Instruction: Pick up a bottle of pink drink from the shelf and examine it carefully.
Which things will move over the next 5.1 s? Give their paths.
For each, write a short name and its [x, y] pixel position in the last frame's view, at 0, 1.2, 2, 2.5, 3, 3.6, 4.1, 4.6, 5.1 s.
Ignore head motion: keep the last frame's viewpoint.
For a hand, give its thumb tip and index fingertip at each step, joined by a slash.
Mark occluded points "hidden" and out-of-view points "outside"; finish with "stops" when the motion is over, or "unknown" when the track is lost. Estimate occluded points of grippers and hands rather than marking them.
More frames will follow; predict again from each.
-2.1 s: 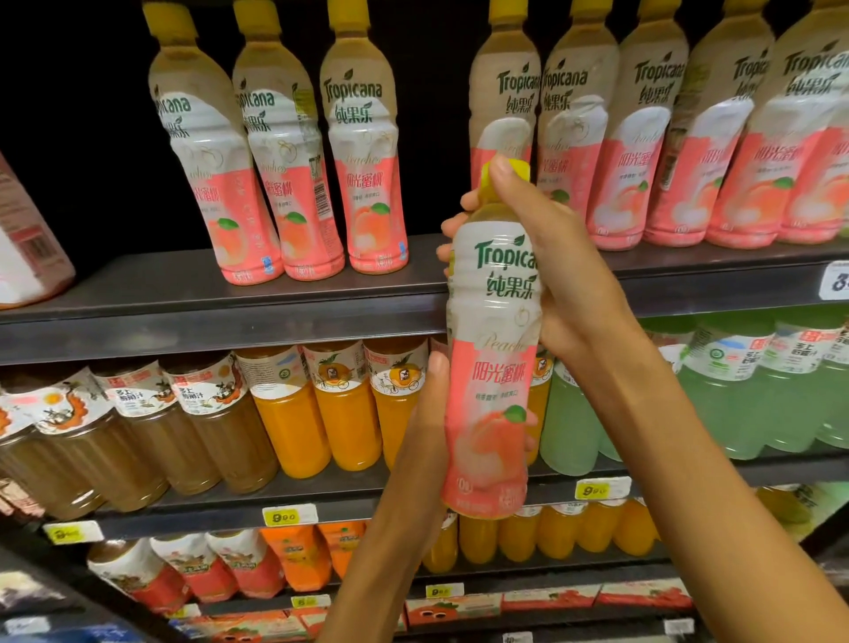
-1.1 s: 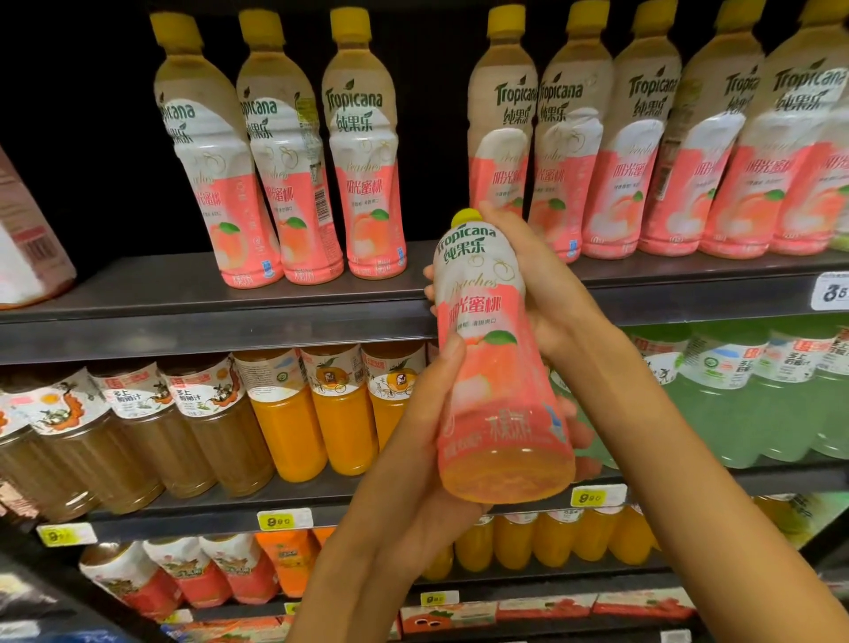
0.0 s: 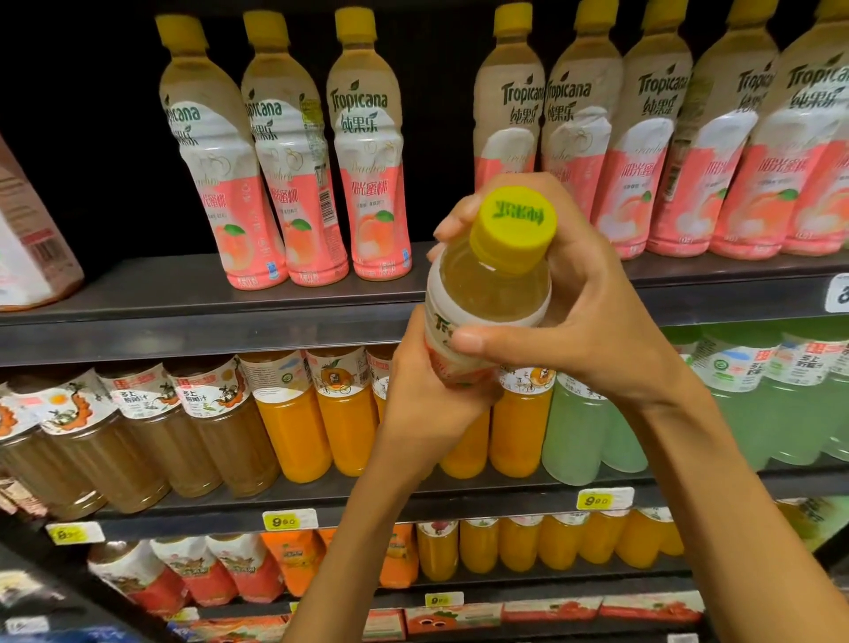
pink Tropicana peach bottle: [480, 302] [489, 263] [451, 156] [441, 159] stops
pink Tropicana peach bottle: [507, 135] [507, 135] [507, 135] [507, 135] [507, 135] [507, 135] [554, 124] [802, 266] [841, 336]
left hand: [495, 380]/[476, 321] [490, 304]/[485, 292] [477, 198]/[448, 163] [453, 243]/[409, 193] [458, 253]/[409, 209] [459, 246]/[420, 194] [553, 262]/[484, 184] [737, 355]/[683, 320] [685, 318]/[775, 366]
right hand: [443, 322]/[460, 214] [495, 114]/[472, 129] [449, 40]/[453, 46] [435, 78]/[461, 55] [438, 103]/[468, 114] [500, 78]/[539, 98] [522, 95]/[536, 72] [705, 61]/[626, 119] [701, 142]/[639, 178]

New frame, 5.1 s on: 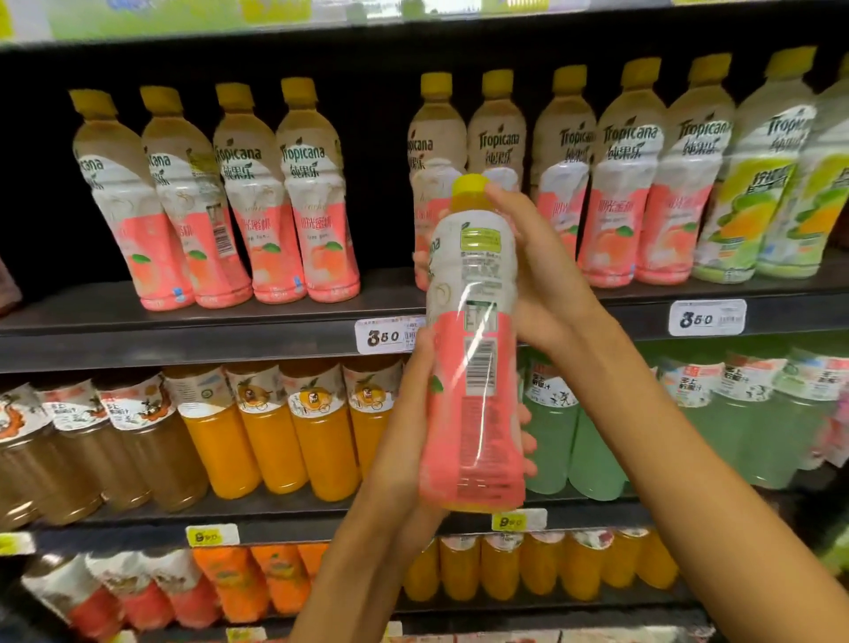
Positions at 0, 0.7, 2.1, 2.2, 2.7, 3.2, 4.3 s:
pink Tropicana peach bottle: [474, 338] [482, 373] [455, 381] [456, 369] [465, 355] [455, 382] [448, 404]
left hand: [435, 330]/[528, 373] [456, 357]/[543, 401] [464, 388]/[518, 388] [457, 388]/[493, 387] [496, 424]/[469, 374] [472, 428]/[448, 376] [408, 405]/[471, 428]
right hand: [468, 188]/[432, 216] [474, 224]/[436, 254] [434, 258]/[422, 283] [449, 236]/[430, 256] [449, 261]/[444, 251] [431, 375]/[427, 349] [471, 265]/[429, 292]

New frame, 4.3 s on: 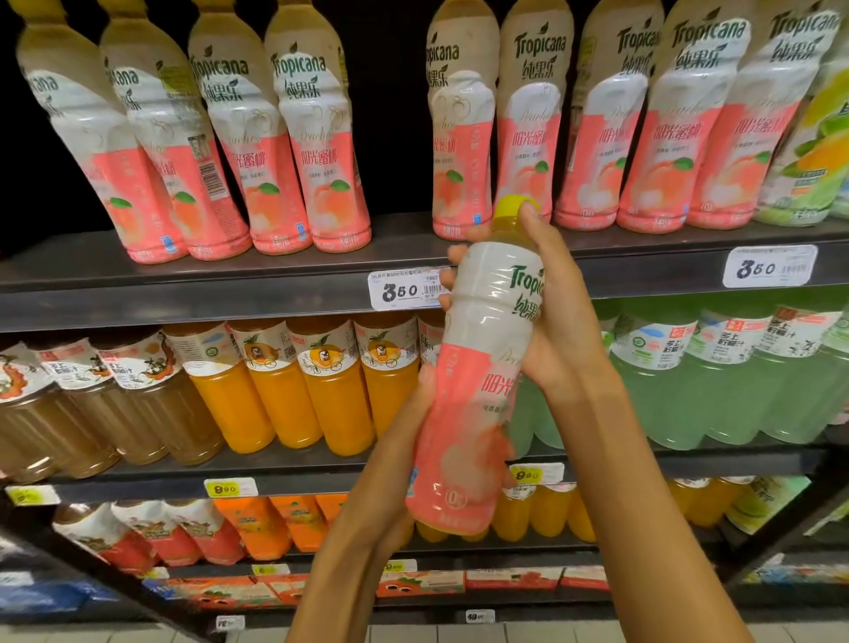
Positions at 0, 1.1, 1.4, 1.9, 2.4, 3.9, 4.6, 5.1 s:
pink Tropicana peach bottle: [480, 369] [478, 345] [481, 359] [475, 341] [468, 345] [486, 355] [487, 344] [498, 327]
left hand: [436, 372]/[502, 394] [492, 363]/[500, 375] [455, 363]/[525, 392] [432, 354]/[501, 368] [421, 358]/[489, 382] [474, 410]/[487, 365] [453, 368]/[515, 374] [480, 360]/[516, 367]
right hand: [510, 206]/[457, 240] [493, 191]/[453, 221] [484, 210]/[439, 237] [490, 199]/[452, 221] [472, 211]/[440, 227] [499, 189]/[466, 212] [522, 154]/[464, 180] [522, 141]/[471, 186]

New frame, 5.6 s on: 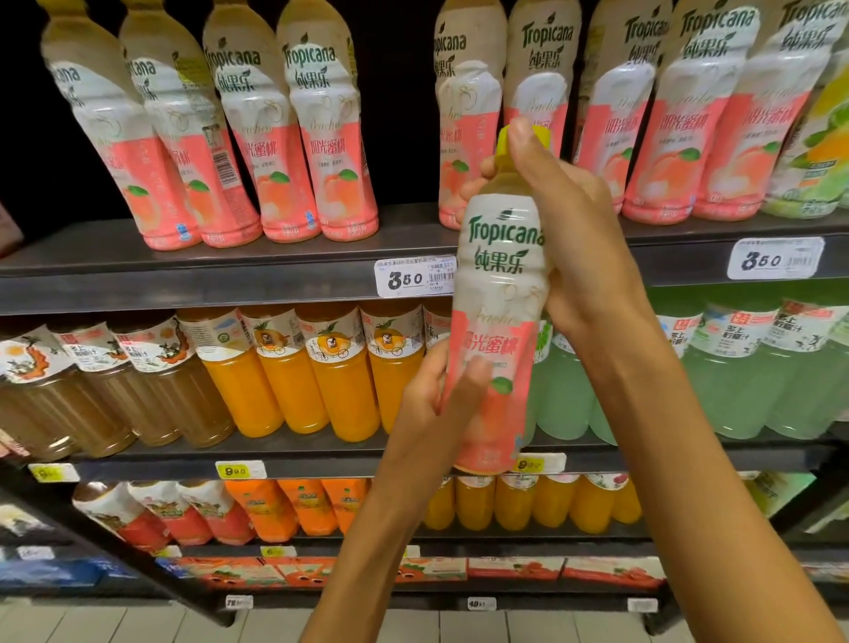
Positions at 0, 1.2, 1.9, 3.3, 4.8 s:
pink Tropicana peach bottle: [499, 308] [495, 299] [509, 281] [494, 298] [484, 316]
left hand: [486, 356]/[507, 340] [463, 356]/[499, 357] [479, 363]/[526, 350] [481, 381]/[502, 367] [476, 353]/[517, 358]
right hand: [500, 137]/[473, 183] [483, 171]/[460, 190] [519, 132]/[477, 151] [503, 150]/[456, 149] [500, 153]/[456, 180]

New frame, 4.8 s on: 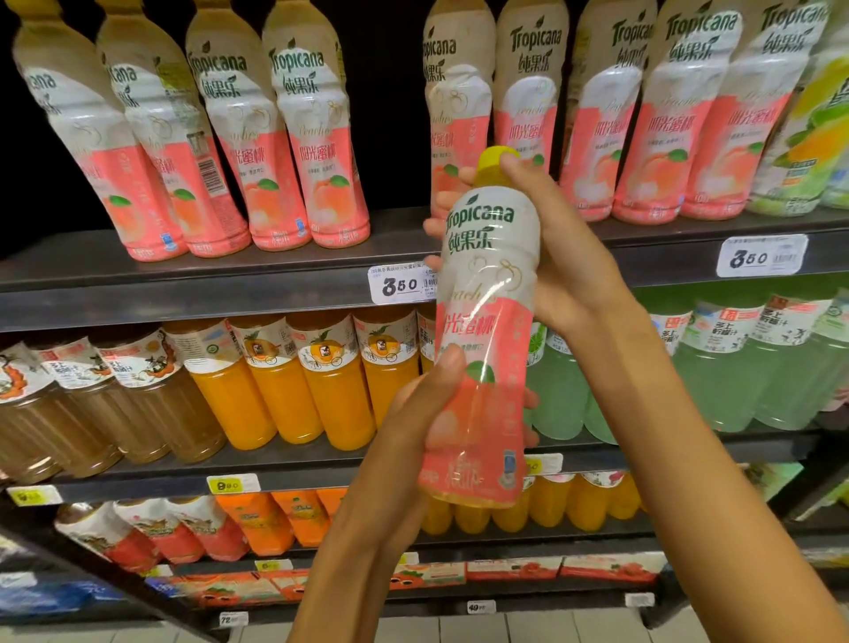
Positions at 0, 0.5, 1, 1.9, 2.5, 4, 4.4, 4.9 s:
pink Tropicana peach bottle: [484, 322] [498, 294] [512, 266] [479, 299] [492, 309] [494, 321] [502, 331] [500, 332]

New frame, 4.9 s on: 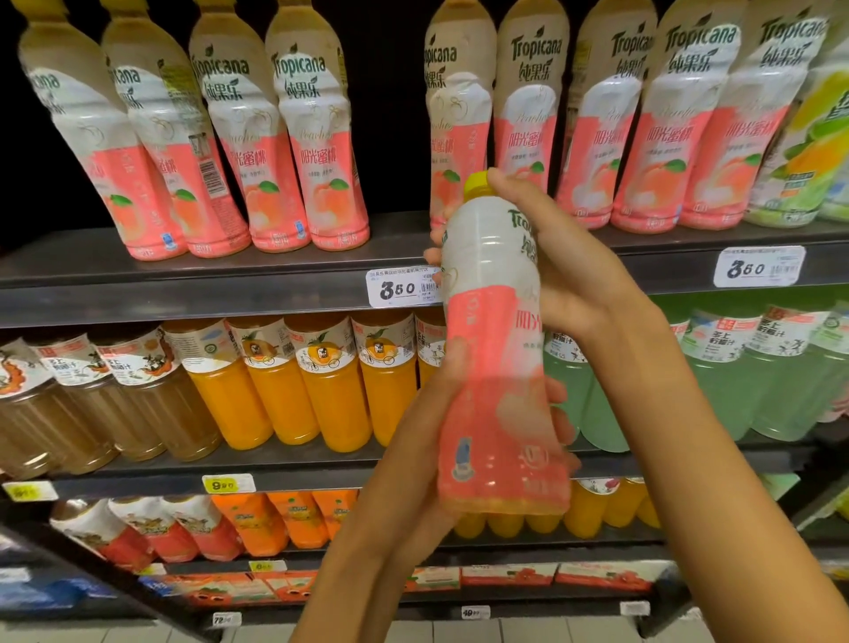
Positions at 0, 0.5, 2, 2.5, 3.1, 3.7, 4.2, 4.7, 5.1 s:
pink Tropicana peach bottle: [495, 338] [490, 343] [516, 310] [513, 320] [505, 322] [488, 318] [453, 312] [482, 302] [489, 312]
left hand: [482, 344]/[546, 357] [473, 329]/[559, 334] [500, 387]/[481, 331] [451, 349]/[485, 385] [457, 346]/[535, 374] [476, 357]/[521, 363] [425, 334]/[509, 349] [442, 333]/[478, 311] [432, 339]/[490, 352]
right hand: [475, 176]/[449, 207] [458, 197]/[441, 251] [539, 177]/[482, 195] [546, 160]/[491, 169] [532, 141]/[472, 168] [479, 153]/[448, 186] [430, 174]/[411, 202] [471, 250]/[447, 162] [488, 186]/[448, 165]

